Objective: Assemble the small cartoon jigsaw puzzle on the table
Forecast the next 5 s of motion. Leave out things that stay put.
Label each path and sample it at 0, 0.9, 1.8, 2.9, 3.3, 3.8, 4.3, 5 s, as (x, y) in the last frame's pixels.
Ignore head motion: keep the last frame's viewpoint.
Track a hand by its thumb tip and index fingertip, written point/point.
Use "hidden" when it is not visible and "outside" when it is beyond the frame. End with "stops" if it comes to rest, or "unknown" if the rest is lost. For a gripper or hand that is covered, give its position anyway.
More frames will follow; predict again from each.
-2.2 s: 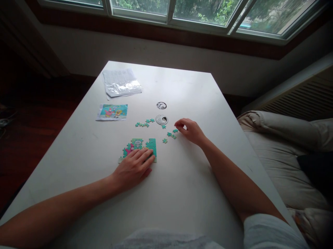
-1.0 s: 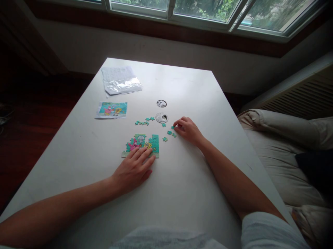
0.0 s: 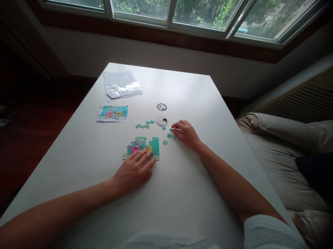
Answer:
teal jigsaw piece: (152, 122) (153, 124) (146, 137) (149, 137) (148, 140) (148, 140) hidden hidden
right hand: (174, 130)/(172, 129) (154, 125)/(154, 124) (148, 139)/(145, 139) (154, 136)/(149, 139) (152, 140)/(147, 142) (154, 140)/(147, 141) (166, 123)/(162, 123) (169, 132)/(165, 132)

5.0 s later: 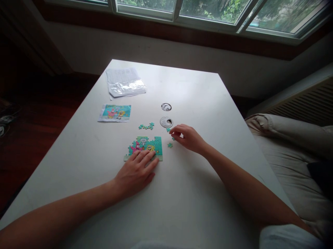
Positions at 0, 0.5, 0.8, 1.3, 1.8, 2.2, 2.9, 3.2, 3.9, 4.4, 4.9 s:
partly assembled cartoon jigsaw puzzle: (145, 149) (145, 149) (145, 149) (145, 151) (147, 159) (151, 160) stops
teal jigsaw piece: (177, 132) (177, 132) (177, 132) (177, 131) (177, 131) (167, 133) stops
teal jigsaw piece: (170, 145) (171, 145) (168, 141) (165, 135) (167, 138) stops
teal jigsaw piece: (141, 127) (141, 127) (141, 127) (141, 127) (141, 127) (141, 127) (142, 127) (143, 125) (151, 130) stops
left hand: (153, 171)/(159, 161) (154, 171)/(160, 160) (154, 171)/(160, 161) (153, 172)/(160, 163) (154, 178)/(161, 171) (156, 179)/(162, 172) (144, 146)/(146, 136) (144, 141)/(145, 130) (150, 148)/(154, 139) (151, 153)/(155, 147) (151, 157)/(156, 147)
right hand: (175, 135)/(170, 136) (173, 148)/(176, 147) (171, 142)/(169, 142) (167, 134)/(167, 134) (178, 138)/(177, 125) (174, 129)/(170, 122) (175, 133)/(174, 134) (176, 137)/(175, 136) (177, 137)/(173, 137) (173, 140)/(170, 138) (172, 142)/(169, 140)

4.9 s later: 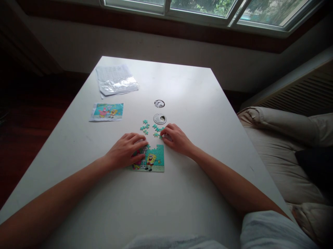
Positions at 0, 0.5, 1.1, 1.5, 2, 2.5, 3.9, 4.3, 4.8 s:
teal jigsaw piece: (162, 136) (159, 138) (154, 143) (154, 142) (153, 142) (151, 145) (152, 146) hidden hidden
right hand: (165, 138)/(162, 136) (162, 139)/(160, 137) (158, 144)/(154, 142) (157, 143)/(153, 143) (157, 141)/(155, 141) (155, 144)/(152, 145) (152, 145)/(153, 145) (154, 142)/(157, 143) (157, 136)/(154, 133)

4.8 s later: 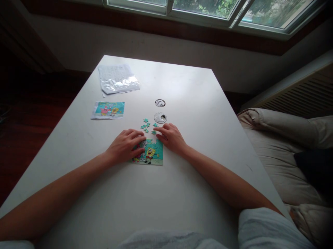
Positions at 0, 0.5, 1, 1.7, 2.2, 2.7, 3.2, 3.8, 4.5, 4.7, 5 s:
teal jigsaw piece: (154, 132) (156, 134) (156, 135) (158, 136) (157, 135) (161, 133) stops
left hand: (144, 149)/(147, 139) (143, 148)/(149, 142) (144, 152)/(150, 147) (143, 151)/(150, 146) (143, 151)/(150, 147) (143, 149)/(148, 145) (143, 148)/(149, 143) (140, 143)/(144, 139) (143, 149)/(149, 143) stops
right hand: (157, 135)/(154, 131) (158, 135)/(156, 133) (158, 136)/(156, 134) (159, 137)/(159, 136) (159, 136)/(157, 137) (164, 133)/(162, 133) stops

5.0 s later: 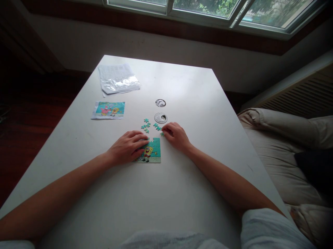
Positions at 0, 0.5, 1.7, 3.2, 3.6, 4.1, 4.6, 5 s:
teal jigsaw piece: (162, 134) (162, 134) (162, 136) (162, 131) (161, 132) (156, 136) stops
right hand: (165, 132)/(163, 132) (166, 132)/(163, 132) (162, 138)/(162, 136) (163, 133)/(161, 130) (162, 133)/(161, 130) (158, 136)/(159, 136) (156, 139)/(156, 140) (158, 136)/(157, 137)

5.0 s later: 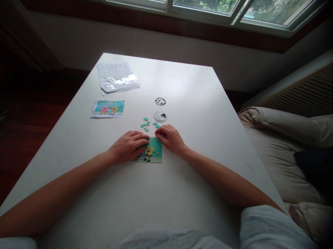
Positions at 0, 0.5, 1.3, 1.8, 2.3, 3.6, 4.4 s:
teal jigsaw piece: (156, 136) (155, 137) (159, 132) (163, 127) (163, 127) (163, 127) hidden
left hand: (145, 148)/(149, 145) (143, 147)/(149, 144) (143, 149)/(150, 146) (142, 147)/(148, 143) (135, 136)/(139, 135) (137, 138)/(139, 139) (138, 140)/(141, 140)
right hand: (158, 134)/(156, 136) (156, 137)/(154, 136) (161, 132)/(161, 133) (170, 128)/(167, 127) (170, 128)/(167, 128) (168, 128)/(166, 128) (162, 131)/(158, 127)

